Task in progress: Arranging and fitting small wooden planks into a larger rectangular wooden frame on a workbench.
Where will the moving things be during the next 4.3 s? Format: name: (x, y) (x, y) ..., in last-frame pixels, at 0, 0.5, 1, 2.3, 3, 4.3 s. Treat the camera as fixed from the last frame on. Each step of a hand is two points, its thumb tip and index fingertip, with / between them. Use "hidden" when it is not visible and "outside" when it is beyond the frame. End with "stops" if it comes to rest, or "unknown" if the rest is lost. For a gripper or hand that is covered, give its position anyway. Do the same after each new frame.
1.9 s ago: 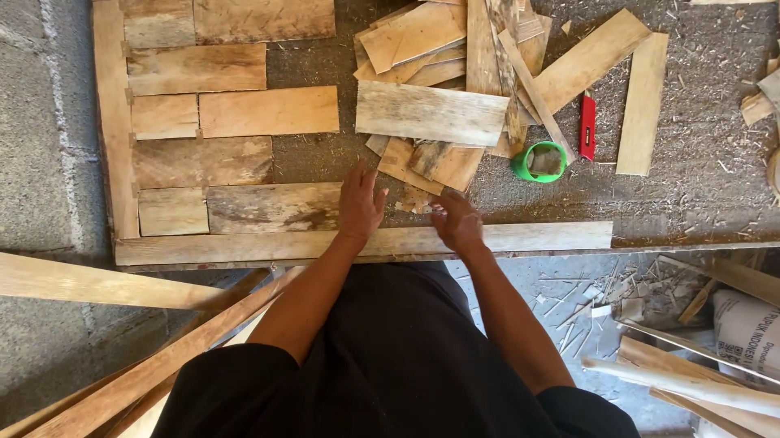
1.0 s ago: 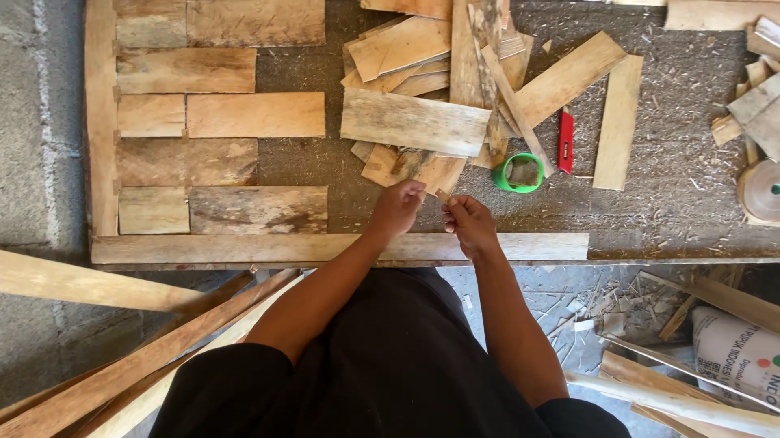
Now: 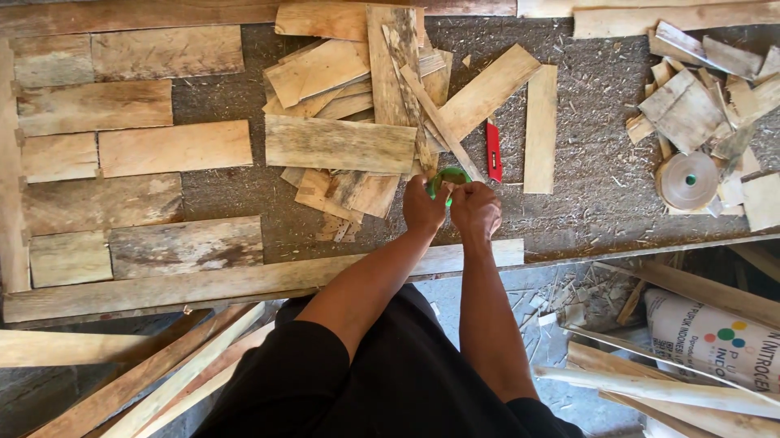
small brown paper tape strip: (450, 186) (453, 184) (462, 191) (454, 188) (437, 177) hidden
left hand: (450, 185)/(428, 180) (452, 181)/(433, 174) (452, 179)/(449, 175) (445, 186)/(444, 187) (429, 181)/(424, 180) (86, 209)/(88, 211)
right hand: (458, 188)/(462, 194) (458, 191)/(464, 196) (471, 192)/(472, 195) (464, 182)/(464, 183) (463, 175)/(475, 167) (68, 166)/(74, 166)

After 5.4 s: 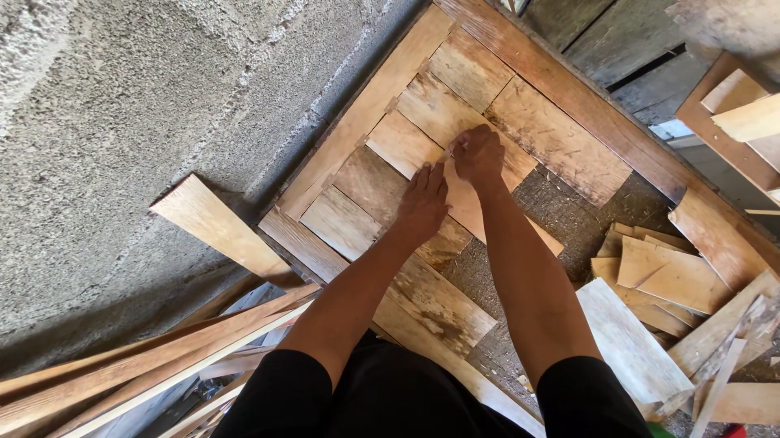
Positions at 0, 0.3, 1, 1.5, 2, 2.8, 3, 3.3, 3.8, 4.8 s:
left hand: (450, 206)/(440, 176) (449, 206)/(442, 179) (447, 205)/(438, 183) (448, 205)/(440, 181) (449, 206)/(440, 178) (449, 209)/(440, 183) (448, 209)/(439, 181) (449, 210)/(441, 182) (450, 213)/(444, 183) (524, 360)/(524, 332)
right hand: (450, 147)/(456, 153) (451, 147)/(456, 150) (455, 142)/(460, 141) (447, 147)/(464, 144) (446, 151)/(466, 142) (445, 150)/(472, 143) (455, 140)/(473, 141) (473, 144)/(478, 139) (523, 258)/(530, 249) (561, 433)/(568, 417)

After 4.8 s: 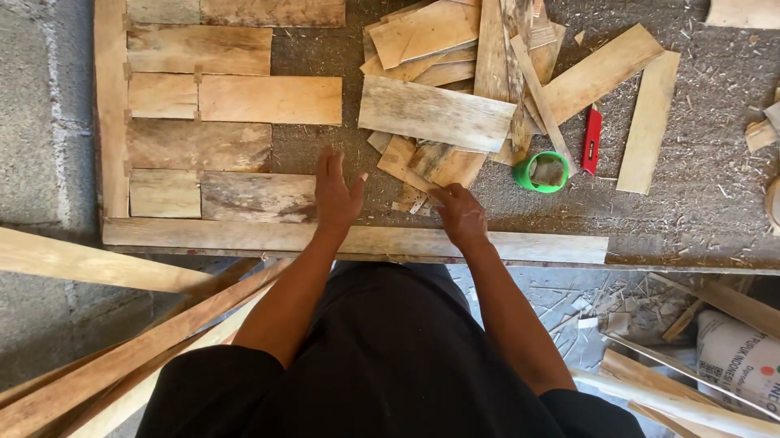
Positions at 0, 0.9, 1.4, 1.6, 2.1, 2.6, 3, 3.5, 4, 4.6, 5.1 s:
small brown paper tape strip: (428, 201) (478, 193) (544, 181) (549, 177) (544, 175) (557, 180) (563, 180) (551, 178) (547, 179) (554, 169) (425, 149)
left hand: (361, 173)/(339, 151) (478, 192)/(474, 192) (537, 178)/(537, 175) (542, 171)/(541, 167) (546, 174)/(517, 165) (545, 172)/(520, 163) (560, 174)/(549, 171) (542, 176)/(536, 176) (539, 173)/(535, 173) (540, 168)/(539, 167) (420, 147)/(415, 150)
right hand: (437, 208)/(432, 191) (485, 197)/(482, 189) (550, 184)/(553, 179) (557, 180)/(571, 172) (556, 180)/(578, 172) (569, 181)/(588, 182) (567, 182)/(587, 176) (572, 178)/(590, 169) (560, 172)/(561, 170) (584, 173)/(587, 164) (435, 143)/(436, 147)

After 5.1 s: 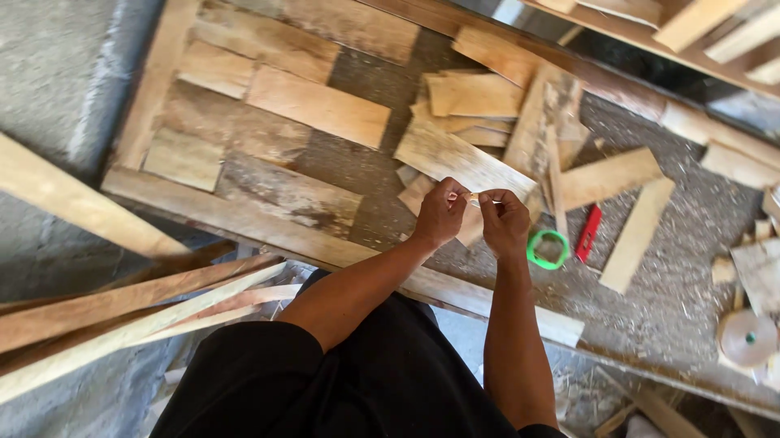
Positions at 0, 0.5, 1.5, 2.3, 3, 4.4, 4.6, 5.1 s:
small brown paper tape strip: (473, 197) (350, 125) (263, 27) (269, 33) (265, 27) stops
left hand: (469, 194)/(463, 195) (330, 146)/(328, 150) (269, 69)/(262, 49) (275, 63)/(271, 46) (277, 62)/(270, 42) (273, 66)/(269, 45) (275, 67)/(271, 51) (281, 64)/(271, 48)
right hand: (483, 195)/(482, 198) (357, 117)/(364, 121) (269, 20)/(272, 22) (271, 21)/(275, 23) (258, 19)/(267, 3) outside (284, 12)/(284, 9) (366, 216)/(366, 210)

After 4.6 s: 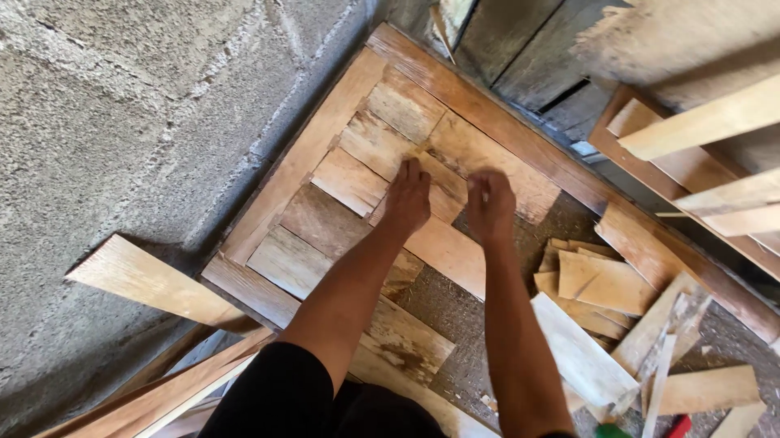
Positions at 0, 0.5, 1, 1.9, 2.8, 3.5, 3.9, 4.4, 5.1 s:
left hand: (422, 197)/(421, 177) (432, 199)/(427, 183) (521, 421)/(529, 401) (510, 405)/(502, 398) (502, 415)/(499, 407) outside outside outside outside
right hand: (474, 181)/(475, 178) (499, 412)/(500, 406) outside outside outside outside outside outside outside

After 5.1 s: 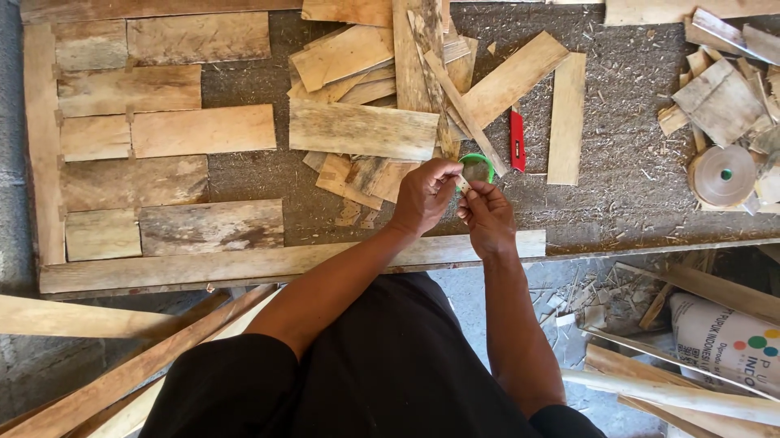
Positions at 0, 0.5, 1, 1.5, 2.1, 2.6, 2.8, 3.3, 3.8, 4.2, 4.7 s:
small brown paper tape strip: (463, 184) (479, 173) (471, 176) (475, 180) (485, 183) (485, 179) (482, 177) (475, 177) (470, 180) stops
left hand: (457, 178)/(459, 166) (473, 168)/(474, 160) (475, 178)/(445, 167) (472, 174)/(447, 168) (467, 162)/(462, 162) (474, 178)/(474, 171) (471, 175)/(468, 166) (477, 171)/(468, 161) (468, 173)/(464, 160) (461, 172)/(453, 158) (460, 176)/(451, 160)
right hand: (471, 192)/(470, 184) (482, 178)/(491, 170) (478, 180)/(498, 171) (483, 187)/(495, 177) (503, 188)/(520, 170) (494, 178)/(510, 160) (501, 170)/(515, 162) (478, 175)/(487, 178) (480, 172)/(487, 173) stops

